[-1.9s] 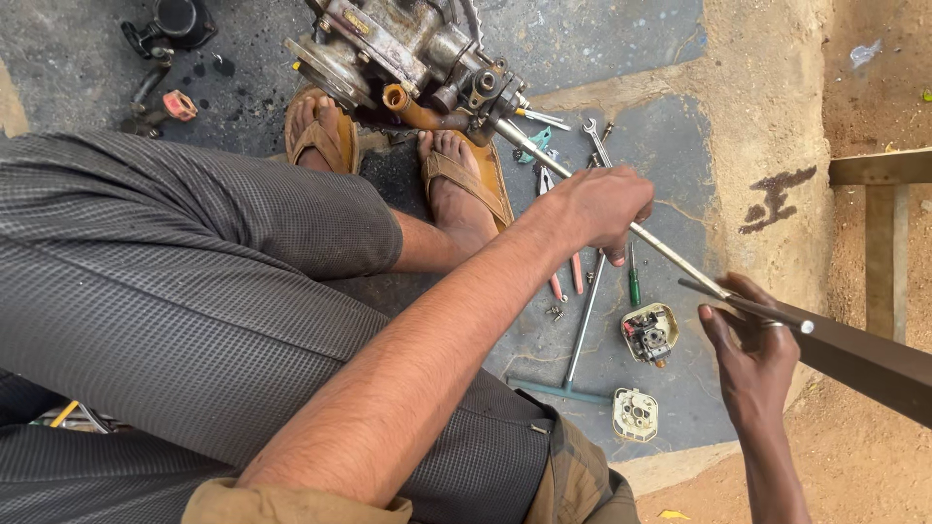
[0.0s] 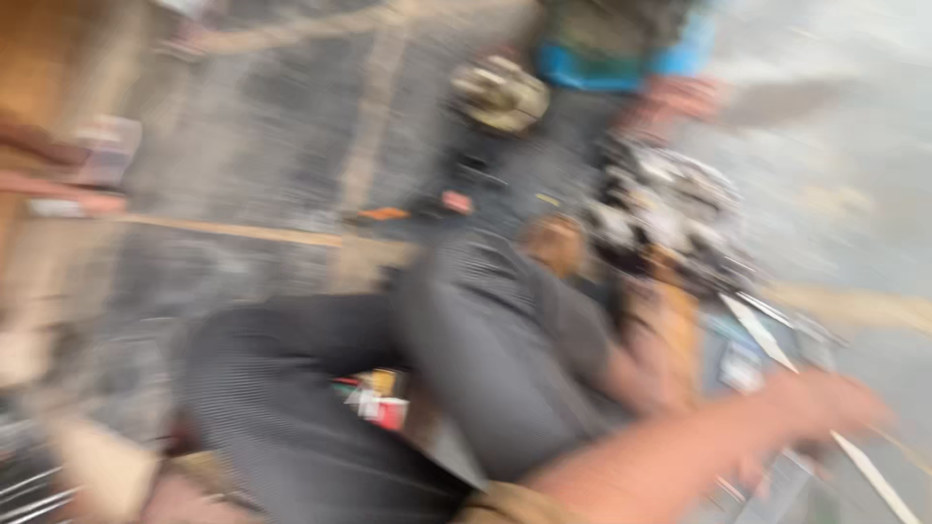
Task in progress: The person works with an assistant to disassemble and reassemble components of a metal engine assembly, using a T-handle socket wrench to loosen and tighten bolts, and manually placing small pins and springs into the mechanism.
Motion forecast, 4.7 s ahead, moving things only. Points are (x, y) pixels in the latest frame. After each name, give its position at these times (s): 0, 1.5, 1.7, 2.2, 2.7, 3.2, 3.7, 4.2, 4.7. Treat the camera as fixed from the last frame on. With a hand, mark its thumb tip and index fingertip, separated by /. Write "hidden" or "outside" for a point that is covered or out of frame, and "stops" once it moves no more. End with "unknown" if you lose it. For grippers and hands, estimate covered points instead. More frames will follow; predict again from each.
long steel T-handle socket wrench: (830, 429) (802, 440) (788, 438) (793, 455) (794, 454) (810, 452) (793, 449) stops
metal engine assembly: (673, 221) (673, 221) (673, 221) (673, 221) (673, 221) (629, 228) (628, 231) (638, 226) (640, 225)
left hand: (762, 402)/(756, 397) (767, 465)/(775, 436) (763, 425)/(774, 388) (554, 265)/(630, 183) (545, 270)/(619, 185) (548, 266)/(610, 185) (543, 264)/(606, 191) (552, 264)/(578, 207) (548, 268)/(606, 197)
right hand: (841, 493)/(852, 472) outside/(887, 515) outside/(863, 515) outside outside outside outside outside outside

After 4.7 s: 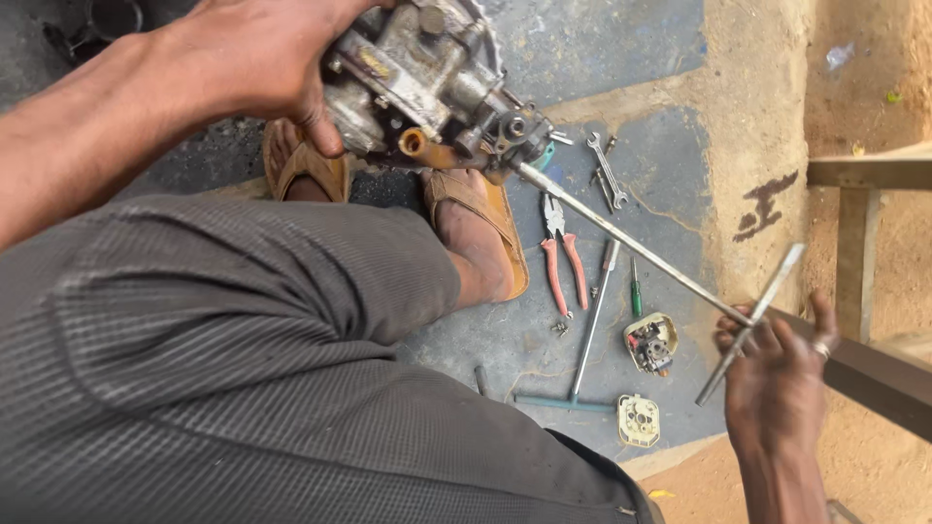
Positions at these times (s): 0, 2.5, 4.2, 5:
long steel T-handle socket wrench: (641, 250) (640, 270) (649, 242) (668, 253)
metal engine assembly: (419, 70) (444, 14) (442, 26) (430, 31)
left hand: (337, 147)/outside (368, 172)/outside (355, 160)/outside (343, 171)/(378, 14)
right hand: (766, 329)/(790, 301) (716, 314)/(757, 323) (754, 292)/(739, 316) (771, 297)/(770, 339)

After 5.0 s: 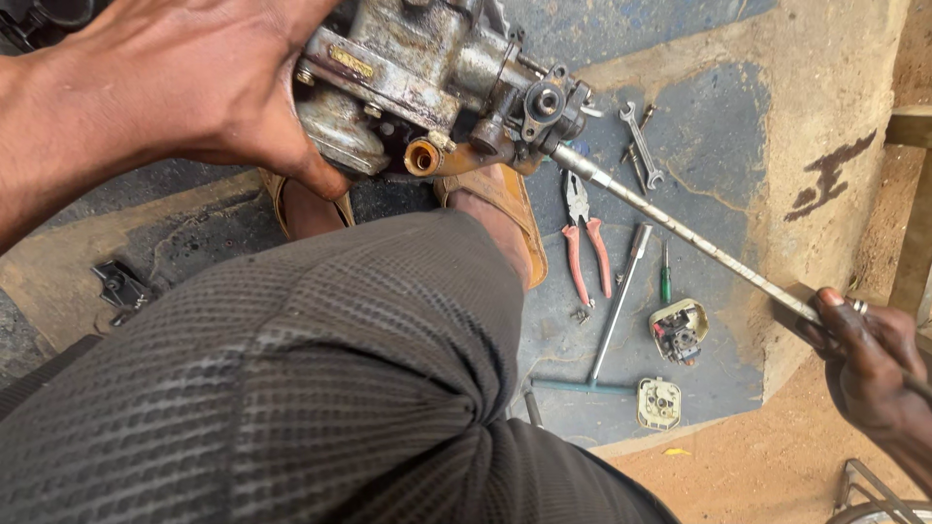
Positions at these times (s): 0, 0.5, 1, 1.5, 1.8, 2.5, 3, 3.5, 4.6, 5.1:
long steel T-handle socket wrench: (706, 245) (705, 235) (687, 243) (712, 271) (711, 245) (733, 197) (747, 191) (789, 152) (744, 162) (796, 115)
metal engine assembly: (405, 52) (402, 31) (399, 39) (386, 34) (387, 47) (397, 51) (414, 54) (404, 49) (404, 48) (406, 42)
left hand: (321, 199)/outside (323, 196)/(317, 0) (312, 163)/outside (299, 174)/outside (302, 180)/outside (312, 188)/outside (352, 208)/outside (346, 210)/outside (349, 206)/outside (353, 206)/outside
right hand: (830, 301)/(824, 347) (818, 288)/(831, 331) (774, 290)/(794, 333) (815, 372)/(773, 398) (813, 342)/(774, 368) (890, 238)/(845, 279) (883, 250)/(931, 255) outside (861, 204)/(857, 219) outside

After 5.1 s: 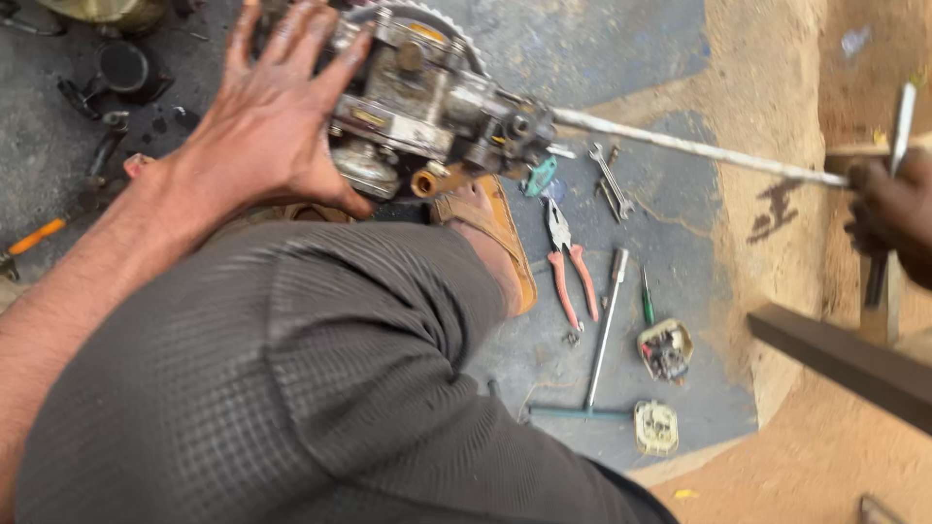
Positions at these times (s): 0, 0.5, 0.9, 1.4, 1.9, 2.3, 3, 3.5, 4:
long steel T-handle socket wrench: (721, 154) (697, 181) (696, 176) (689, 202) (720, 142) (729, 161) (739, 146) (736, 149) (750, 123)
left hand: (362, 224)/(354, 31) (353, 215)/(345, 27) (355, 217)/(356, 26) (366, 222)/(365, 29) (364, 224)/(355, 33) (371, 229)/(358, 34) (371, 229)/(353, 34) (375, 227)/(357, 42) (390, 219)/(365, 27)
right hand: (856, 164)/(849, 184) (833, 248)/(851, 202) (807, 222)/(816, 232) (772, 240)/(747, 245) (822, 166)/(831, 179) (827, 198)/(822, 221) (833, 200)/(826, 217) (843, 146)/(852, 156) (820, 135)/(825, 145)

